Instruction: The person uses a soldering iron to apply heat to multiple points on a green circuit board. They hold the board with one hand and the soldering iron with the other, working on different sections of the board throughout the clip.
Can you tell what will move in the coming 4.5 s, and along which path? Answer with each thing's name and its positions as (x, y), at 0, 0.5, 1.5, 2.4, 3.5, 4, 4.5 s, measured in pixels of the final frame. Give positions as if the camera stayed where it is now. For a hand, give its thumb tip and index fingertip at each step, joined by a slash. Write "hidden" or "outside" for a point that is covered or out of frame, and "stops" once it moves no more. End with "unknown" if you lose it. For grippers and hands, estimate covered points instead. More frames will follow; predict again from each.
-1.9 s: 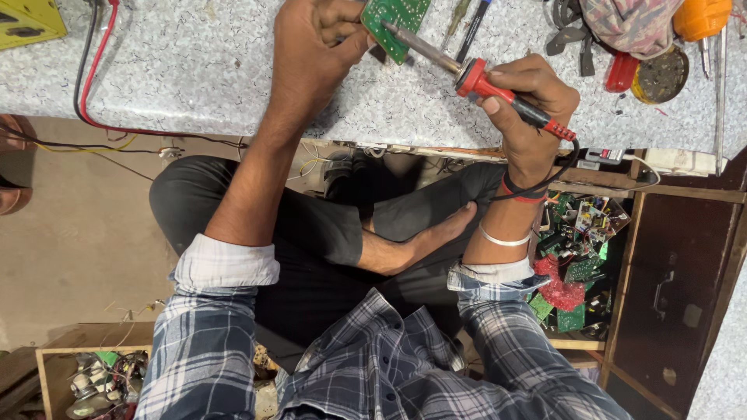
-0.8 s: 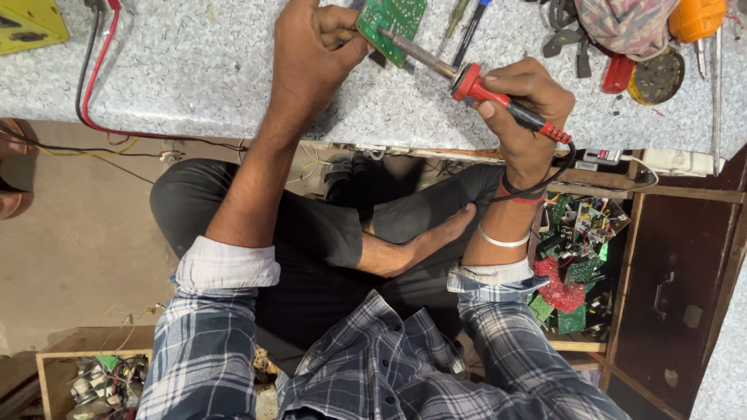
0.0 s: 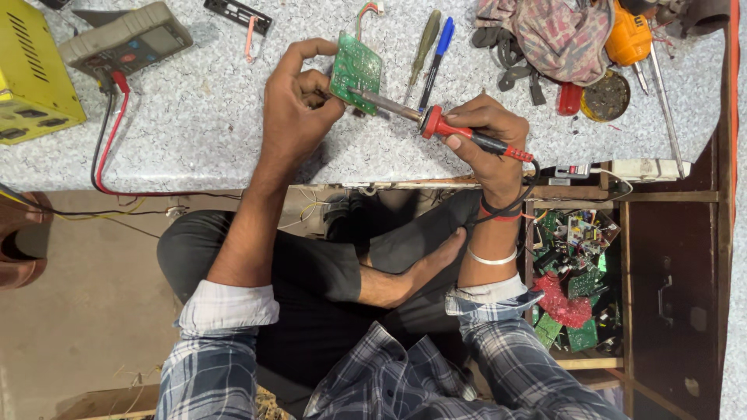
green circuit board: (356, 73) (357, 67) (355, 66) (352, 61) (349, 63) (353, 73) (370, 82)
red and black soldering iron: (440, 124) (443, 119) (440, 120) (440, 120) (439, 122) (447, 113) (463, 98)
left hand: (348, 95)/(335, 50) (352, 89)/(331, 37) (343, 87)/(335, 46) (347, 87)/(331, 38) (341, 92)/(329, 47) (319, 77)/(325, 42) (343, 72)/(354, 60)
right hand: (448, 140)/(453, 122) (449, 137)/(454, 118) (447, 134)/(453, 117) (447, 136)/(452, 117) (446, 135)/(450, 116) (455, 124)/(458, 110) (474, 107)/(475, 98)

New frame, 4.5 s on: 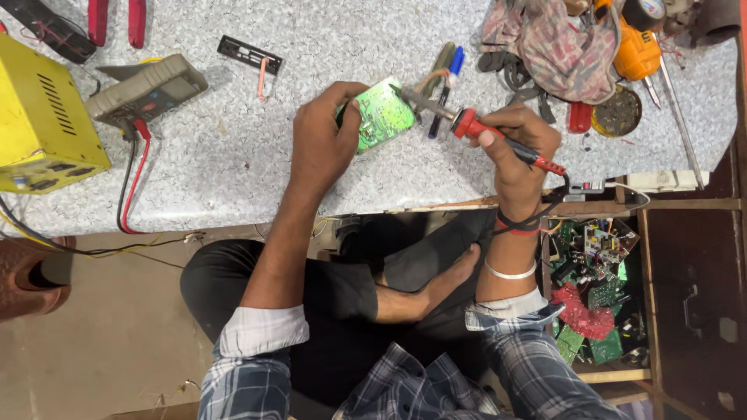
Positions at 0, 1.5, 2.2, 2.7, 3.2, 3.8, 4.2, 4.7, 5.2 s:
red and black soldering iron: (473, 125) (461, 134) (454, 135) (454, 134) (462, 132) (451, 135) stops
right hand: (484, 134)/(484, 124) (469, 144)/(474, 130) (457, 153)/(466, 136) (459, 154)/(466, 135) (466, 150)/(472, 132) (454, 155)/(461, 136) stops

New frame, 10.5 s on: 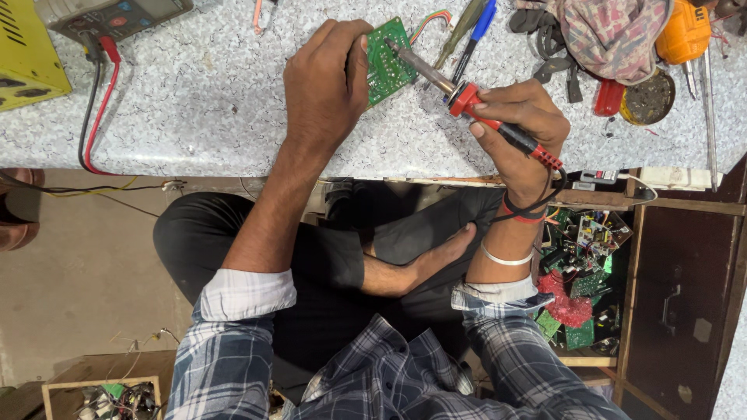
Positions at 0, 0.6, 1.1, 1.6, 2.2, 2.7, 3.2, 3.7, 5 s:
green circuit board: (388, 61) (389, 57) (388, 59) (393, 65) (390, 62) (389, 60) (395, 61) (414, 59) (404, 51)
red and black soldering iron: (472, 102) (478, 99) (486, 96) (499, 94) (485, 96) (483, 96) (484, 93) (509, 86) (487, 91)
left hand: (363, 40)/(367, 32) (366, 39)/(370, 32) (367, 34)/(370, 31) (376, 41)/(382, 39) (375, 40)/(380, 37) (373, 38)/(375, 36) (378, 44)/(376, 39) (394, 71)/(396, 31) (387, 56)/(388, 24)
right hand: (469, 127)/(479, 107) (476, 121)/(488, 103) (504, 109)/(503, 94) (525, 102)/(515, 89) (492, 115)/(499, 97) (489, 118)/(498, 97) (498, 107)/(499, 90) (543, 93)/(522, 82) (483, 119)/(502, 98)

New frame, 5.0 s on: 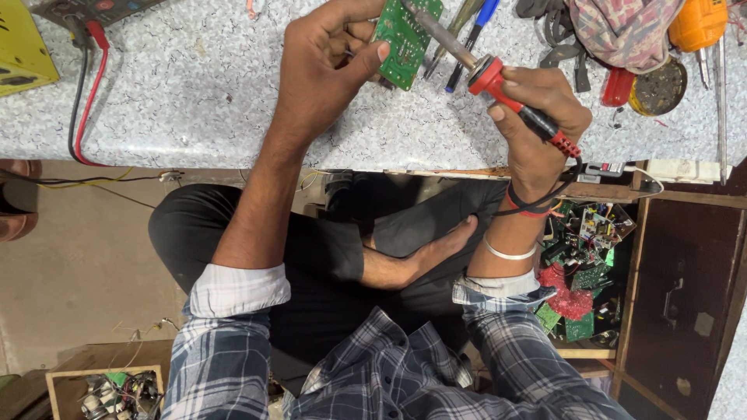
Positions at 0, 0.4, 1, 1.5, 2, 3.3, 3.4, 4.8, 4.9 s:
green circuit board: (405, 37) (402, 35) (385, 44) (389, 54) (404, 61) (405, 66) stops
red and black soldering iron: (491, 79) (489, 80) (644, 107) (694, 134) (709, 142) (506, 96) (506, 96) (505, 95) (512, 94)
left hand: (387, 43)/(389, 8) (385, 39)/(386, 7) (367, 35)/(372, 21) (380, 62)/(385, 38) (395, 50)/(394, 31) (387, 46)/(391, 41) (385, 47)/(393, 38) (395, 56)/(393, 47) (392, 55)/(396, 44)
right hand: (487, 109)/(507, 87) (484, 112)/(503, 90) (655, 123)/(662, 116) (705, 139)/(711, 136) outside/(727, 134) (532, 104)/(520, 88) (531, 104)/(517, 89) (524, 108)/(520, 92) (531, 106)/(526, 90)

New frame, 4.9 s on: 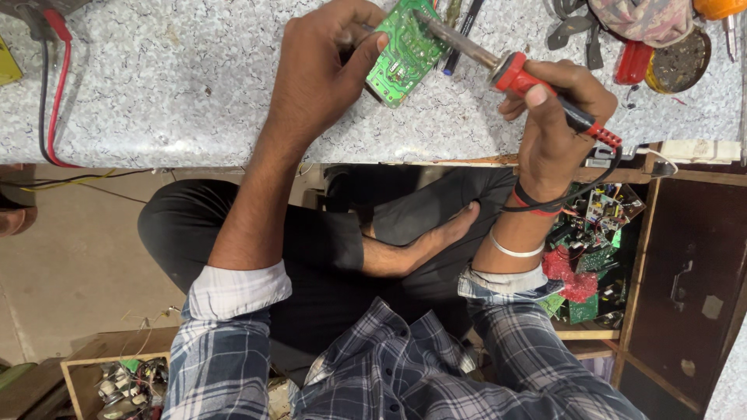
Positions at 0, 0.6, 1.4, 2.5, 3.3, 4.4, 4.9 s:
green circuit board: (404, 50) (405, 51) (407, 50) (407, 51) (405, 51) (391, 36) (392, 37)
red and black soldering iron: (516, 76) (513, 76) (531, 70) (519, 71) (506, 75) stops
left hand: (384, 35)/(388, 23) (387, 35)/(385, 23) (388, 35)/(388, 25) (388, 35)/(377, 35) (386, 33)/(384, 23) (366, 16)/(348, 49) (363, 15)/(349, 45)
right hand: (537, 90)/(532, 71) (535, 92)/(529, 71) (558, 79)/(544, 63) (547, 79)/(534, 63) (521, 94)/(522, 69) (518, 106)/(525, 73) (515, 106)/(522, 76)

